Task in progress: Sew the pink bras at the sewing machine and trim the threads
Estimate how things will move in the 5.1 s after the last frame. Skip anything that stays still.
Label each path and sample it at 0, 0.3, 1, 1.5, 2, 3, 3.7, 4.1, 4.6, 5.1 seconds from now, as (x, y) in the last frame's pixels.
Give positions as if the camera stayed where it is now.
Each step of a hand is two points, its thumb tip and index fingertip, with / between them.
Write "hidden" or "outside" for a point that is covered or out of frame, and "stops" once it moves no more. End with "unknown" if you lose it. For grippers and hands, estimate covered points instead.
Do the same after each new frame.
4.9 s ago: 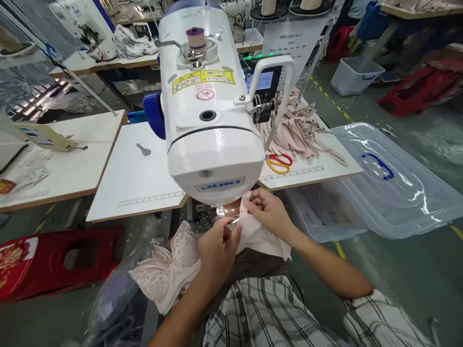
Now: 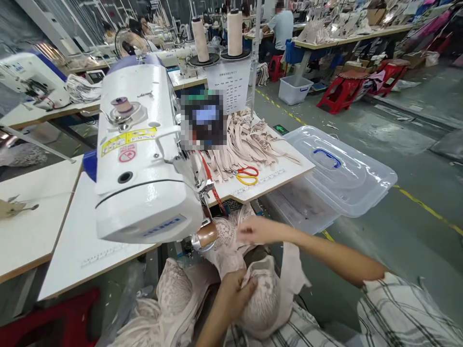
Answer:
pale pink lace bra: (259, 287) (253, 286) (236, 294) (229, 303) (228, 292) (227, 274) (221, 268) (220, 264) (220, 266) (222, 261)
left hand: (262, 282)/(254, 290) (241, 273)/(234, 290) (224, 273)/(223, 265) (217, 267)/(219, 281) (216, 265)/(221, 280) (216, 268)/(218, 251) (204, 249)/(211, 238) (203, 241)/(211, 237) stops
right hand: (230, 217)/(230, 214) (221, 175)/(217, 176) (233, 265)/(228, 266) (227, 268)/(224, 271) unknown

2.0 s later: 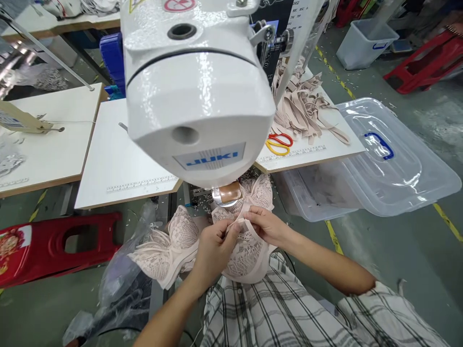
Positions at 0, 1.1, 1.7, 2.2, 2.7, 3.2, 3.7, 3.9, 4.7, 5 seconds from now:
pale pink lace bra: (246, 249) (250, 234) (242, 226) (243, 222) (243, 224) (245, 220) (247, 215) (248, 214) (251, 210) (253, 210)
left hand: (238, 222)/(239, 236) (237, 225)/(243, 210) (228, 204)/(236, 196) (228, 196)/(235, 195) (229, 197)/(236, 192) (230, 196)/(236, 194) (221, 202)/(226, 198) (221, 204)/(228, 200) (222, 207)/(218, 192) (241, 207)/(233, 189)

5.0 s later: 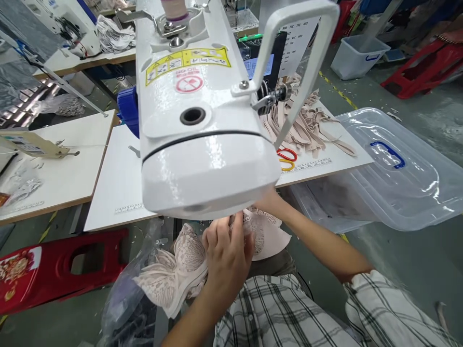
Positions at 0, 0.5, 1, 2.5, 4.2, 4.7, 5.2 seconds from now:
pale pink lace bra: (262, 234) (263, 232) (263, 233) (254, 231) hidden hidden (230, 250)
left hand: (249, 231)/(240, 212) (247, 228)/(240, 210) (244, 228)/(237, 211) (230, 224)/(215, 212) unknown

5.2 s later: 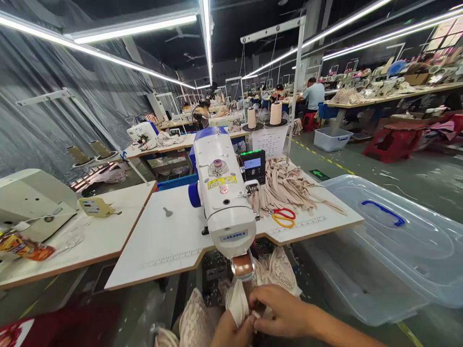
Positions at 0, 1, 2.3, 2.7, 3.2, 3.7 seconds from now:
pale pink lace bra: (242, 301) (242, 296) (248, 291) (249, 293) (246, 290) (240, 273)
left hand: (259, 311)/(257, 302) (247, 300)/(249, 296) (254, 303)/(255, 310) (254, 300)/(252, 310) (252, 292)/(251, 292) (240, 309)/(230, 267)
right hand: (255, 326)/(250, 312) (250, 298)/(249, 302) (263, 302)/(263, 298) (259, 299)/(260, 305) (257, 292)/(256, 296) (251, 262)/(257, 265)

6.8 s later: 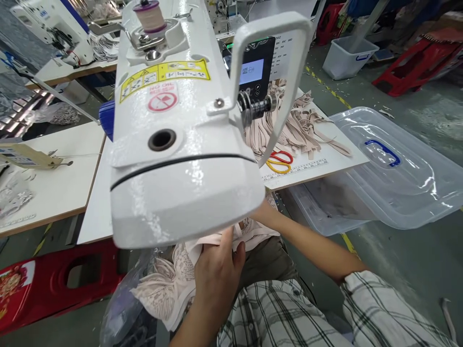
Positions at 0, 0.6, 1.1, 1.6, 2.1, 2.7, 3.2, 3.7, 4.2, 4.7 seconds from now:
pale pink lace bra: (239, 234) (228, 237) (239, 251) (231, 243) (232, 247) (240, 236) (245, 244) (233, 247) (233, 247) (229, 245)
red and yellow scissors: (277, 161) (277, 161) (277, 161) (277, 161) (277, 161) (277, 161) (274, 169) (264, 272) (256, 271) (250, 271)
left hand: (235, 240)/(227, 217) (233, 241)/(223, 220) (272, 289)/(251, 254) (232, 254)/(235, 274) (228, 255)/(234, 264) (231, 248)/(232, 265) (227, 247)/(228, 258) (222, 247)/(224, 256) (224, 253)/(223, 265) (221, 249)/(220, 261)
right hand: (225, 194)/(223, 182) (239, 200)/(236, 190) (255, 236)/(254, 237) (236, 254)/(233, 257) (232, 257)/(230, 246) (236, 255)/(230, 257) (276, 165)/(275, 163) (278, 272)/(268, 258) (267, 269)/(256, 258) (259, 277)/(249, 258)

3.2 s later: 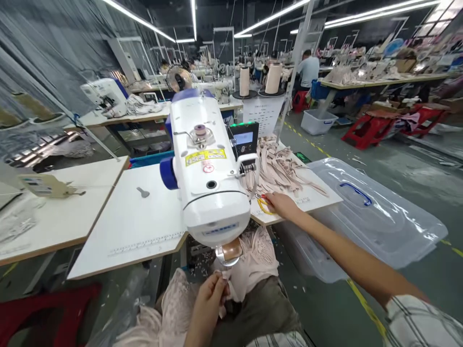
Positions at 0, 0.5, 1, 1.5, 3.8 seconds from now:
pale pink lace bra: (242, 272) (231, 273) (232, 274) (228, 272) (234, 297)
red and yellow scissors: (265, 203) (261, 293) (253, 293) (248, 296) (262, 197)
left hand: (226, 272)/(227, 288) (222, 272)/(223, 285) (223, 279)/(222, 293) (221, 275)/(219, 290) outside/(225, 306)
right hand: (267, 200)/(266, 199) (273, 301)/(263, 287) (263, 299)/(253, 288) (256, 310)/(246, 289) (244, 277)/(236, 286)

